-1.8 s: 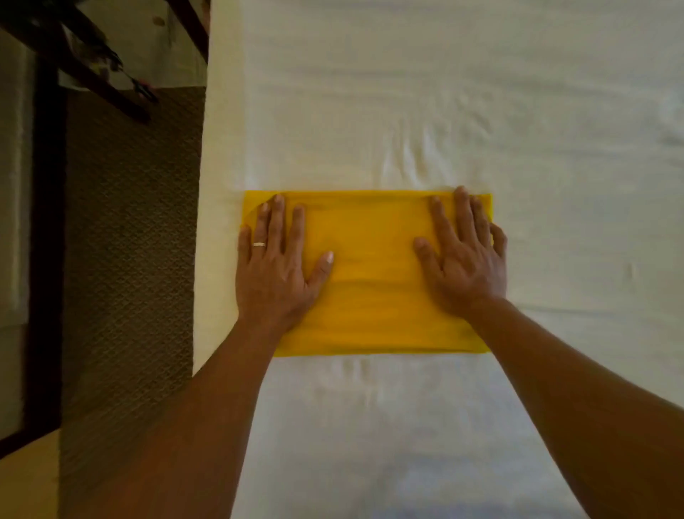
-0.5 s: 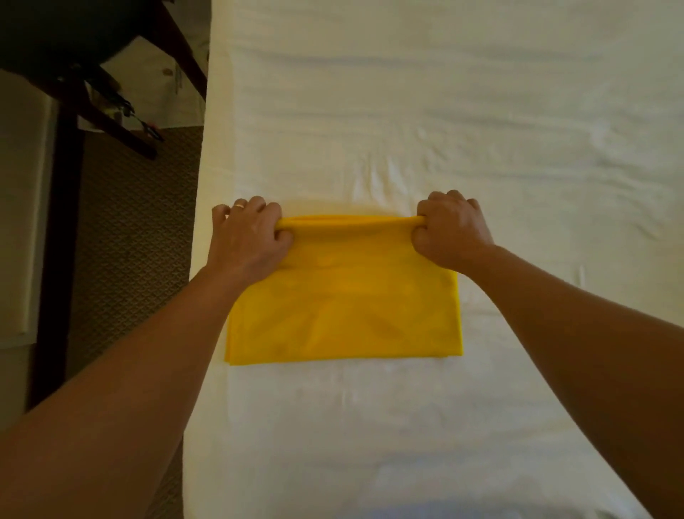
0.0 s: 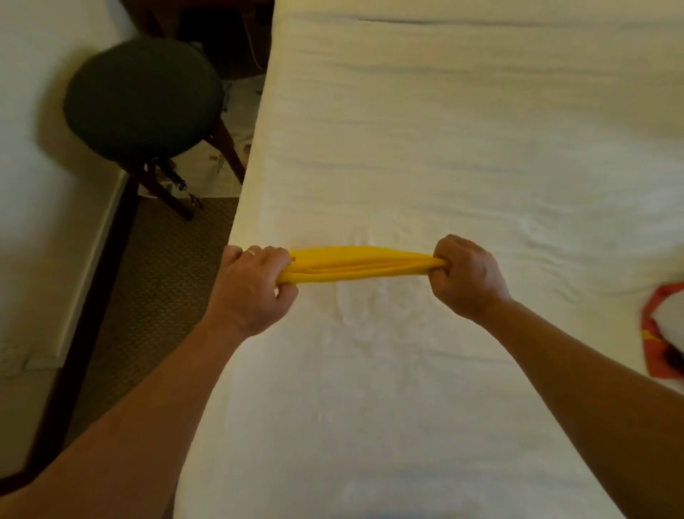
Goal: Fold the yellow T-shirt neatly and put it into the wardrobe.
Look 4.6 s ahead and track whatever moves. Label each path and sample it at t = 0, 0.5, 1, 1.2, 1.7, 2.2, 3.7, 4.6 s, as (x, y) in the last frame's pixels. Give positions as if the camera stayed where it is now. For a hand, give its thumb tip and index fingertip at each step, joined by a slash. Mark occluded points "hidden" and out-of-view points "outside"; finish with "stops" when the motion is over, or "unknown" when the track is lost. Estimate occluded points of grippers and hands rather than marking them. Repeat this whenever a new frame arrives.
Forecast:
yellow T-shirt: (361, 263) (363, 372) (360, 374) (360, 374) (365, 376) (360, 378) hidden hidden
left hand: (289, 280)/(281, 269) (298, 446)/(299, 440) (337, 367)/(322, 332) (331, 358)/(312, 324) (304, 351)/(292, 360) (288, 357)/(278, 339) unknown
right hand: (443, 266)/(442, 269) (447, 441)/(439, 427) (383, 371)/(388, 338) (393, 367)/(399, 332) (435, 361)/(440, 359) (436, 360)/(443, 355) unknown

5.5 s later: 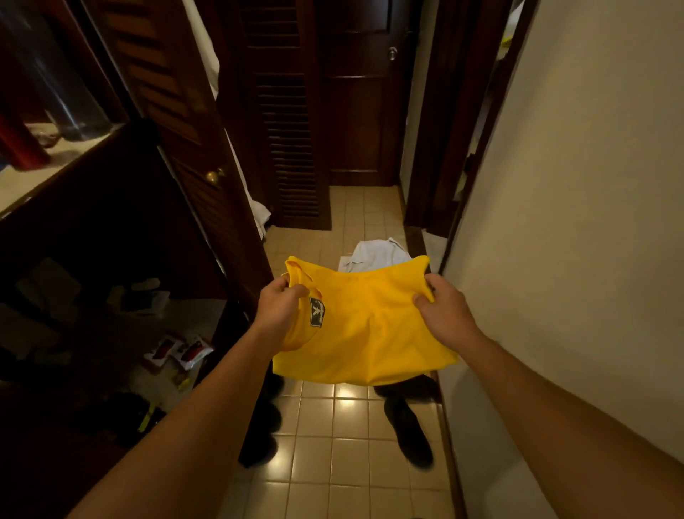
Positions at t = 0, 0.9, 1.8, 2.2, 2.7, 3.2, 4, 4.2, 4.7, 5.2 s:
yellow T-shirt: (363, 324) (360, 202) (295, 157) (272, 137) (228, 146) (195, 194) (159, 224) (154, 229) (155, 242) (154, 243)
left hand: (305, 286)/(305, 277) (317, 182)/(320, 175) (259, 148)/(258, 147) (239, 131)/(240, 122) (199, 141)/(190, 144) (172, 196)/(166, 194) (134, 229)/(127, 228) (128, 238)/(124, 236) (141, 258)/(125, 259) (158, 243)/(141, 252)
right hand: (416, 292)/(419, 277) (394, 182)/(396, 173) (312, 136)/(310, 130) (286, 120)/(280, 117) (233, 123)/(225, 121) (196, 173)/(189, 171) (161, 200)/(155, 199) (157, 205)/(151, 204) (168, 222)/(161, 218) (167, 235)/(158, 235)

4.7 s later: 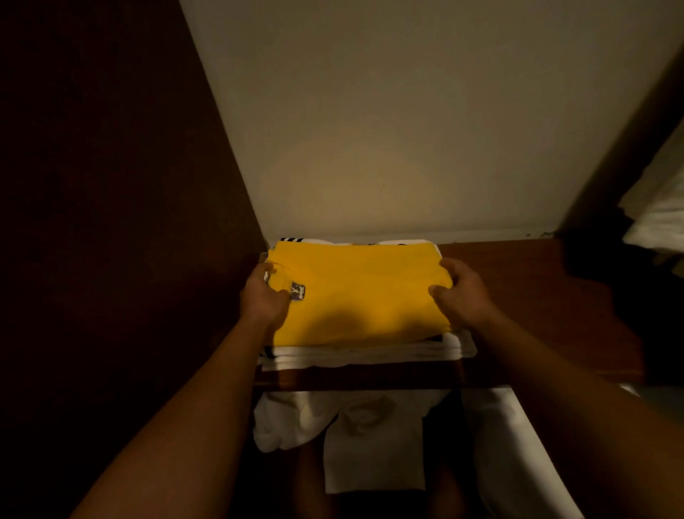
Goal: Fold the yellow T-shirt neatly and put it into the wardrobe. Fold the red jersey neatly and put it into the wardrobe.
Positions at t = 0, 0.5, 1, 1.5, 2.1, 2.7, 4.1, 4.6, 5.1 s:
left hand: (286, 293)/(271, 266) (343, 305)/(320, 280) (339, 311)/(322, 291) (344, 349)/(333, 324) (335, 271)/(300, 279) unknown
right hand: (435, 288)/(444, 264) (380, 311)/(389, 286) (392, 316)/(401, 281) (422, 347)/(423, 330) (647, 252)/(576, 259) unknown

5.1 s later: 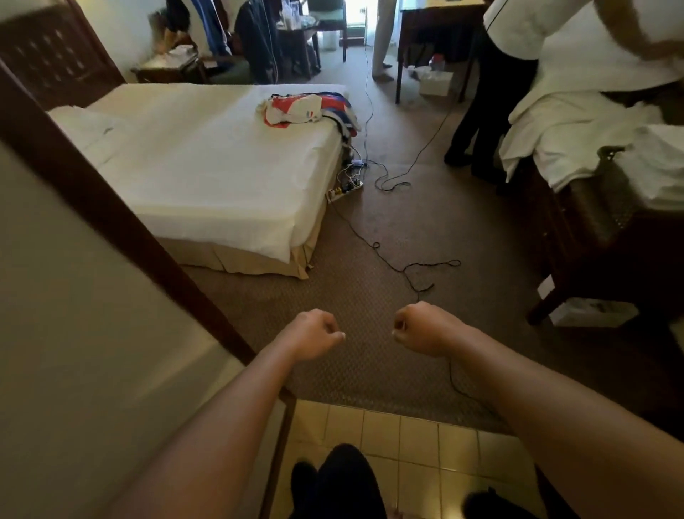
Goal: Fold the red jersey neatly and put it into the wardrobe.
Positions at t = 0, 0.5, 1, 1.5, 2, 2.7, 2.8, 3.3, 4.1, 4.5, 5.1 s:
red, white and blue jersey: (303, 108) (303, 108) (303, 108) (303, 108) (303, 108) (303, 108) (303, 108) (309, 105) (281, 82) (249, 57) (198, 21)
left hand: (345, 333)/(340, 332) (323, 202)/(320, 207) (320, 141)/(317, 146) (326, 104)/(324, 109) (308, 79)/(305, 84) (287, 76)/(286, 81) (285, 78)/(283, 83) (273, 102)/(273, 106) (260, 75)/(252, 78) (211, 32)/(214, 37) outside
right hand: (395, 333)/(401, 339) (353, 201)/(358, 208) (348, 136)/(350, 142) (344, 99)/(348, 103) (323, 75)/(326, 79) (302, 78)/(303, 81) (299, 81)/(300, 85) (290, 104)/(289, 104) (250, 72)/(253, 76) (220, 34)/(223, 40) (192, 1)/outside

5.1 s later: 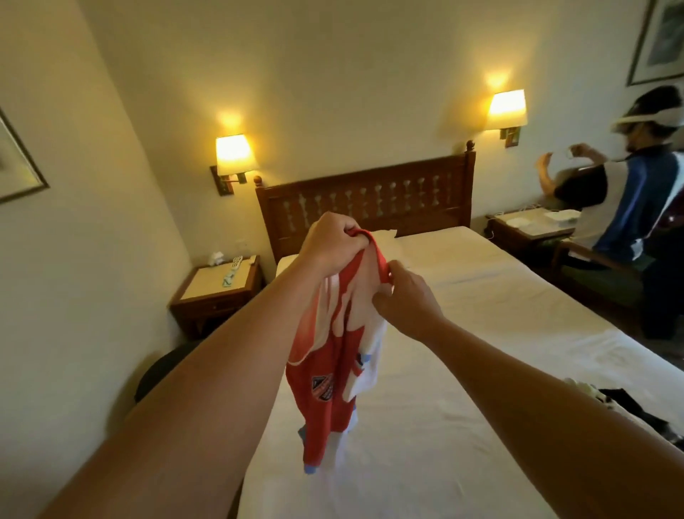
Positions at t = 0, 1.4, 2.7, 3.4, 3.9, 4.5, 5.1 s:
red, white and blue jersey: (335, 342) (365, 354) (377, 346) (384, 358) (383, 366) (397, 368) (371, 291)
left hand: (366, 234)/(367, 243) (357, 285)/(347, 281) (348, 278)/(317, 258) (342, 273)/(327, 276) (314, 314)/(297, 314) (295, 326)/(294, 328) (299, 251)/(297, 249)
right hand: (380, 293)/(380, 282) (372, 248)/(370, 256) (363, 252)/(359, 257) (446, 302)/(448, 308) (469, 299)/(465, 296) (461, 310)/(461, 312) (439, 252)/(438, 254)

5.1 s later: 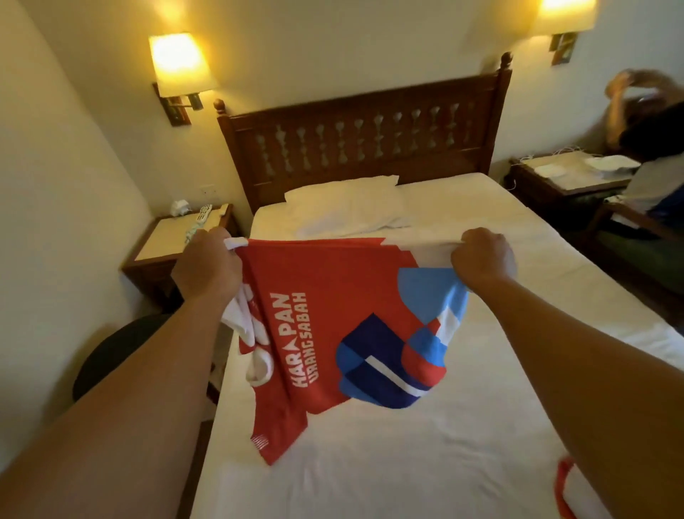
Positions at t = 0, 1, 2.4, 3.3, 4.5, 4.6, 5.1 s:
red, white and blue jersey: (347, 319) (379, 479) (385, 497) (357, 514) (332, 501) (330, 498) (326, 478)
left hand: (228, 246)/(227, 241) outside outside outside outside outside outside
right hand: (467, 251)/(464, 251) outside outside outside (275, 507)/(273, 505) (265, 482)/(262, 476) (250, 457)/(240, 456)

